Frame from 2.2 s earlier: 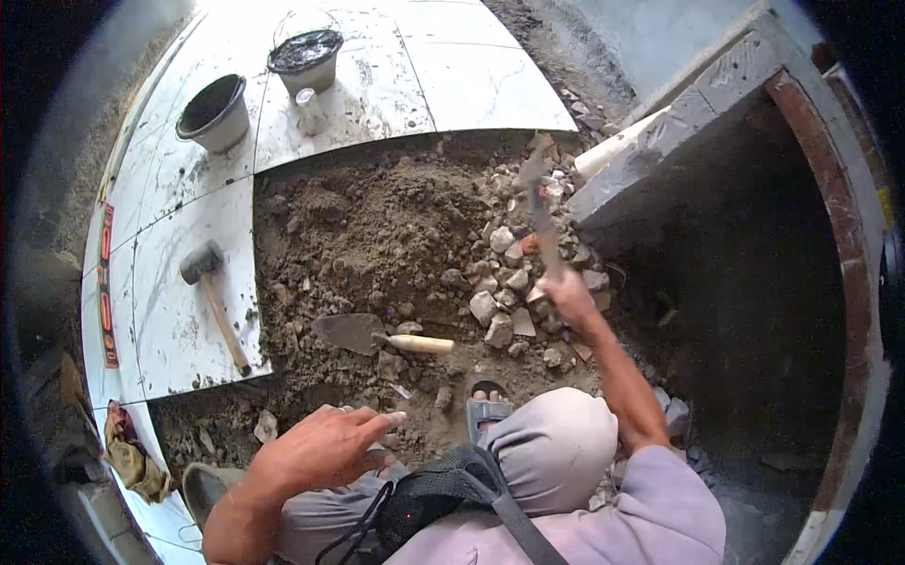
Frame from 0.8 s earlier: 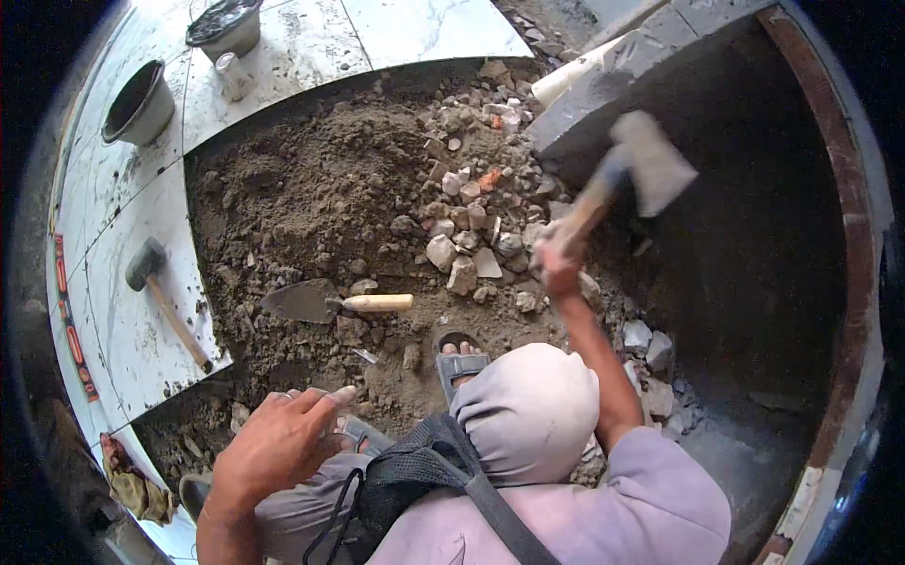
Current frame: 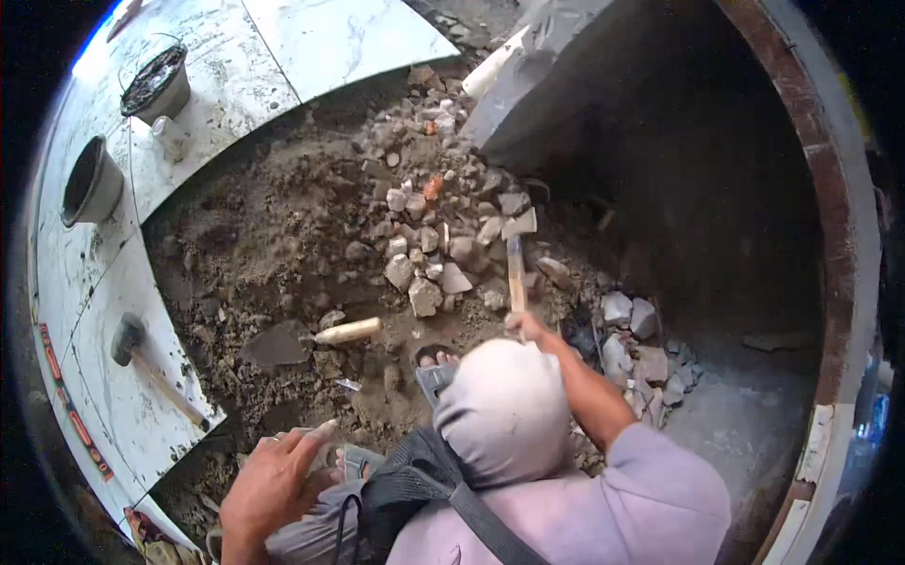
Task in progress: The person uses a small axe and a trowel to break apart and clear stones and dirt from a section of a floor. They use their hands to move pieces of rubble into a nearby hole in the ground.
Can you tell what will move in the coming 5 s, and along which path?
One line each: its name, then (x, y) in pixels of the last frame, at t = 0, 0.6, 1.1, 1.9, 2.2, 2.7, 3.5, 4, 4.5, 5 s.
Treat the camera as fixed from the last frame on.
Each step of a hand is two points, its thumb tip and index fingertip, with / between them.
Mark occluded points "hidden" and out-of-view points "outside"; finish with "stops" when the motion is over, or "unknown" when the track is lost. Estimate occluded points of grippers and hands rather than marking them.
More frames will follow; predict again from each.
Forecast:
small axe with wooden handle: (516, 257) (518, 257) (804, 225) (614, 233) (561, 298) (548, 289) (603, 249) (510, 291) (535, 291) (719, 292)
right hand: (513, 309)/(514, 308) (512, 317)/(512, 323) (676, 203)/(676, 199) (590, 275)/(595, 269) (547, 350)/(548, 349) (550, 350)/(546, 355) (579, 318)/(578, 321) (510, 347)/(509, 351) (548, 325)/(549, 323) (632, 287)/(631, 279)

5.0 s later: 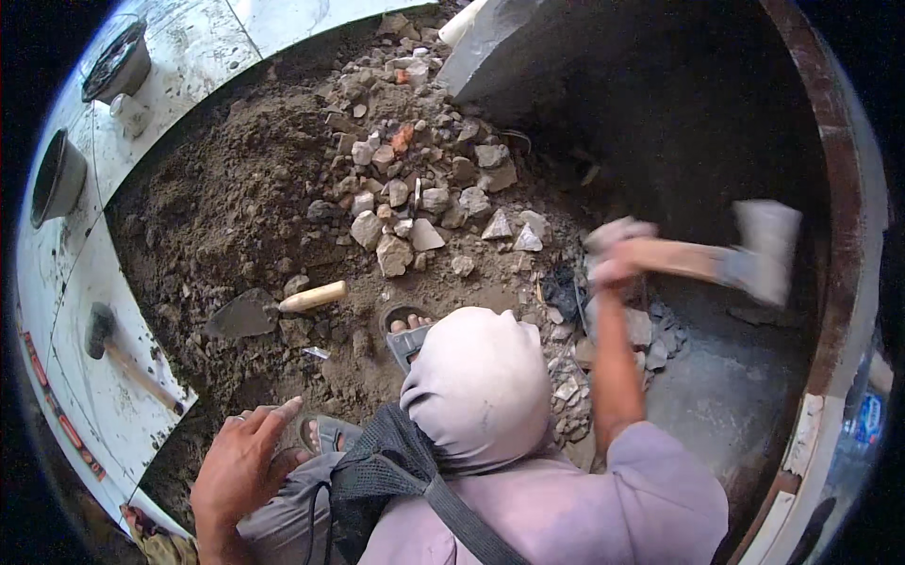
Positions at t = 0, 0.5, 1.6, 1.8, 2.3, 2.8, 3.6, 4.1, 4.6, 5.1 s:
small axe with wooden handle: (714, 263) (543, 212) (466, 221) (527, 191) (475, 218) (443, 212) (421, 226) (482, 299) stops
trowel with wooden handle: (274, 307) (274, 307) (274, 307) (274, 307) (274, 307) (274, 307) (274, 307) (274, 307) (270, 311) (277, 115)
left hand: (299, 466)/(293, 405) (305, 464)/(294, 401) (310, 462)/(293, 407) (308, 464)/(295, 407) (304, 471)/(292, 415) (313, 467)/(302, 412) (336, 487)/(318, 455) (330, 489)/(310, 464) (333, 482)/(308, 443) (329, 515)/(297, 480)
right hand: (619, 249)/(619, 241) (508, 287)/(508, 291) (474, 283)/(481, 279) (503, 267)/(512, 262) (474, 272)/(480, 275) (450, 271)/(453, 279) (449, 289)/(453, 290) (505, 315)/(508, 312) (315, 313)/(308, 292) (309, 143)/(307, 128)

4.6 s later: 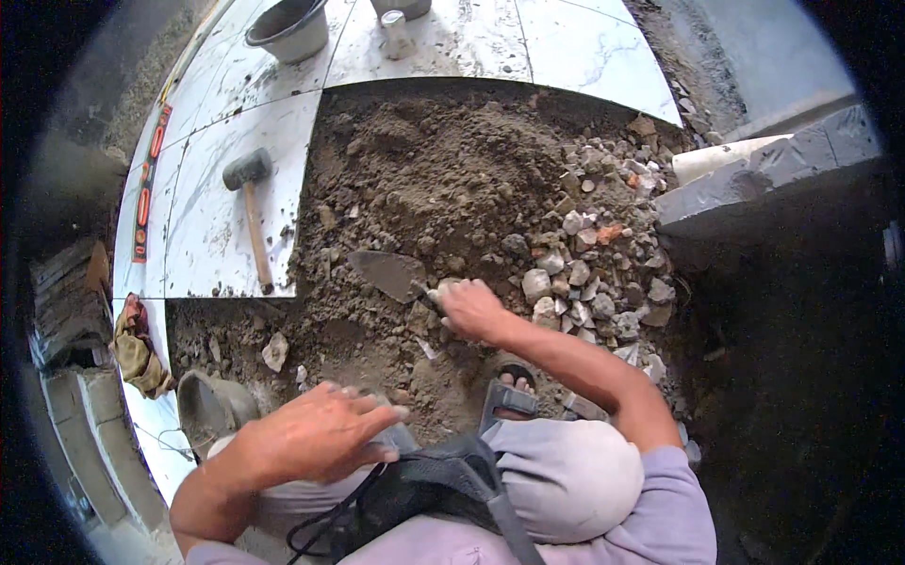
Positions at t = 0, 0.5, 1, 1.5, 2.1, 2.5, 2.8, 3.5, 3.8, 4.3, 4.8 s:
trowel with wooden handle: (417, 287) (536, 143) (514, 162) (556, 158) (619, 168) (644, 179) (663, 187) (657, 185) (667, 182) (634, 194) (573, 172)
left hand: (391, 460)/(395, 415) (357, 480)/(349, 432) (359, 465)/(362, 414) (357, 467)/(365, 414) (359, 460)/(367, 407) (357, 450)/(367, 399) (360, 443)/(372, 393) (365, 442)/(376, 393) (362, 440)/(375, 392) (369, 440)/(383, 389) (390, 434)/(395, 383)
right hand: (450, 318)/(456, 297) (545, 185)/(550, 172) (526, 183)/(534, 179) (554, 184)/(564, 179) (623, 188)/(629, 185) (644, 215)/(652, 206) (659, 223)/(665, 214) (650, 216)/(661, 207) (653, 214)/(661, 206) (639, 238)/(641, 224) (575, 211)/(579, 202)

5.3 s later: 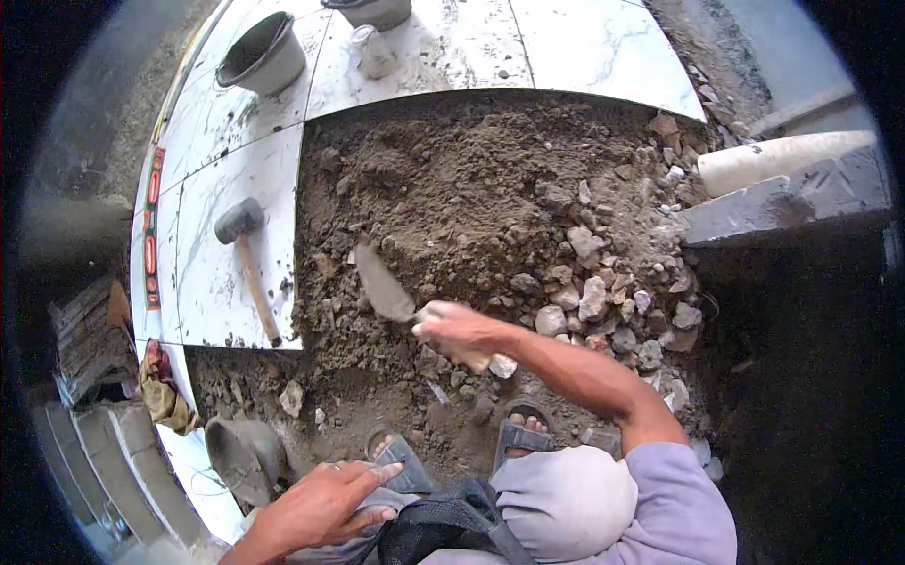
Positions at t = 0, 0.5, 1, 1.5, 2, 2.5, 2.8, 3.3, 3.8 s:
trowel with wooden handle: (409, 312) (560, 213) (521, 163) (538, 193) (577, 146) (561, 226) (534, 281) (425, 148) (496, 214)
left hand: (393, 515)/(395, 467) (383, 525)/(383, 478) (376, 534)/(374, 486) (375, 540)/(377, 492) (374, 559)/(369, 506) (373, 555)/(370, 501) (353, 545)/(344, 495) (323, 557)/(308, 512) (308, 551)/(295, 494)
right hand: (425, 323)/(428, 324) (572, 236)/(571, 241) (549, 190)/(548, 183) (556, 231)/(558, 224) (581, 190)/(587, 178) (584, 265)/(583, 244) (567, 303)/(554, 287) (455, 170)/(456, 160) (519, 254)/(523, 239)

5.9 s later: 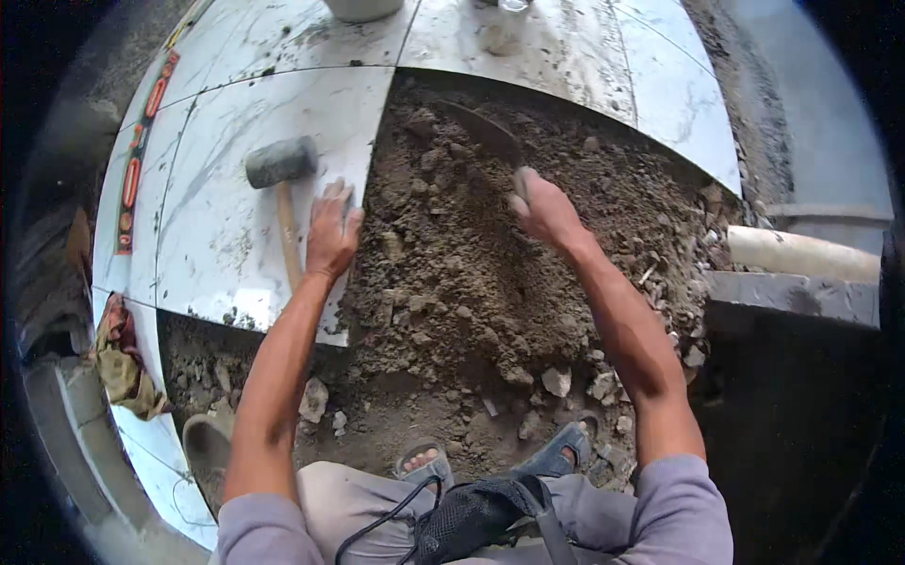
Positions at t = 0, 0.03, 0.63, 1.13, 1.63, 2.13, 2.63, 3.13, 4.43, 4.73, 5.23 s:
trowel with wooden handle: (509, 153) (499, 149) (504, 242) (475, 136) (483, 171) (519, 290) (469, 325) (505, 311) (634, 380) (649, 397) (681, 314)
left hand: (358, 210)/(349, 187) (358, 210)/(349, 187) (361, 209)/(351, 185) (359, 209)/(348, 182) (356, 209)/(343, 178) (357, 205)/(344, 176) (360, 200)/(347, 171) (366, 197)/(351, 166) (397, 249)/(386, 215) (429, 427)/(435, 405) (466, 420)/(475, 402)
right hand: (533, 192)/(545, 186) (516, 186)/(528, 177) (541, 252)/(544, 241) (501, 171)/(514, 161) (519, 180)/(524, 176) (553, 328)/(549, 318) (477, 371)/(483, 352) (510, 356)/(516, 339) (620, 411)/(633, 397) (629, 424)/(638, 415) (656, 329)/(667, 319)

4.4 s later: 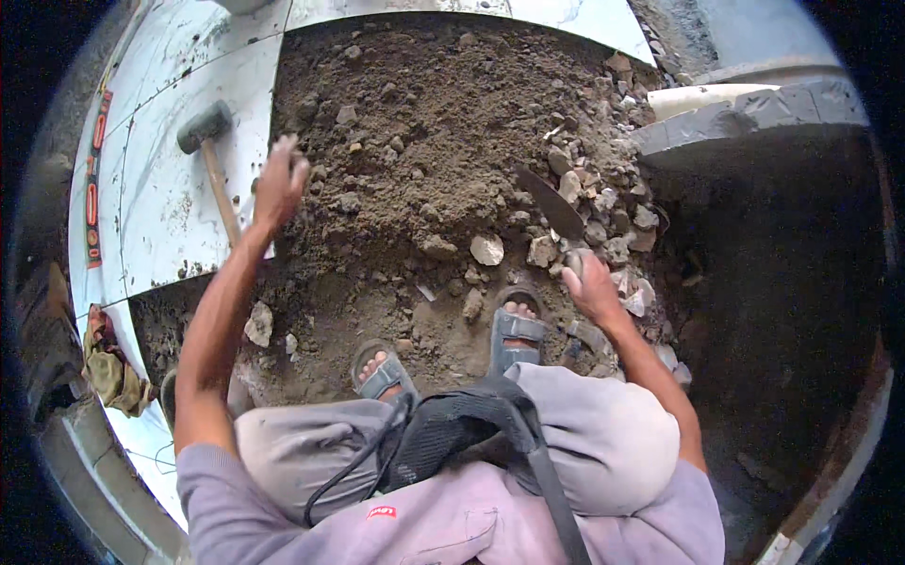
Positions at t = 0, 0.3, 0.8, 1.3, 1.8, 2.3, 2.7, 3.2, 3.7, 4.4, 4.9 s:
trowel with wooden handle: (568, 232) (599, 256) (605, 165) stops
small white stone: hidden hidden hidden hidden hidden hidden (638, 302) (635, 293) (643, 287) (426, 295) (412, 293)
grey rubble stone: hidden hidden hidden hidden (576, 179) (491, 244) hidden hidden hidden hidden hidden
left hand: (304, 164)/(291, 141) (367, 322)/(369, 299) (400, 307)/(408, 288) (389, 339)/(393, 325) (417, 349)/(414, 336) (332, 322)/(334, 306) (352, 348)/(348, 304) (331, 350)/(349, 324) (333, 335)/(356, 308) (346, 332)/(353, 291) (353, 311)/(345, 278)
right hand: (568, 272)/(578, 256) (588, 290)/(597, 282) (585, 187)/(596, 177) (562, 181)/(563, 167) (567, 187)/(572, 169) (490, 254)/(486, 232) (642, 316)/(650, 311) (624, 292)/(651, 286) (634, 295)/(652, 290) (428, 323)/(412, 298) (485, 305)/(478, 292)

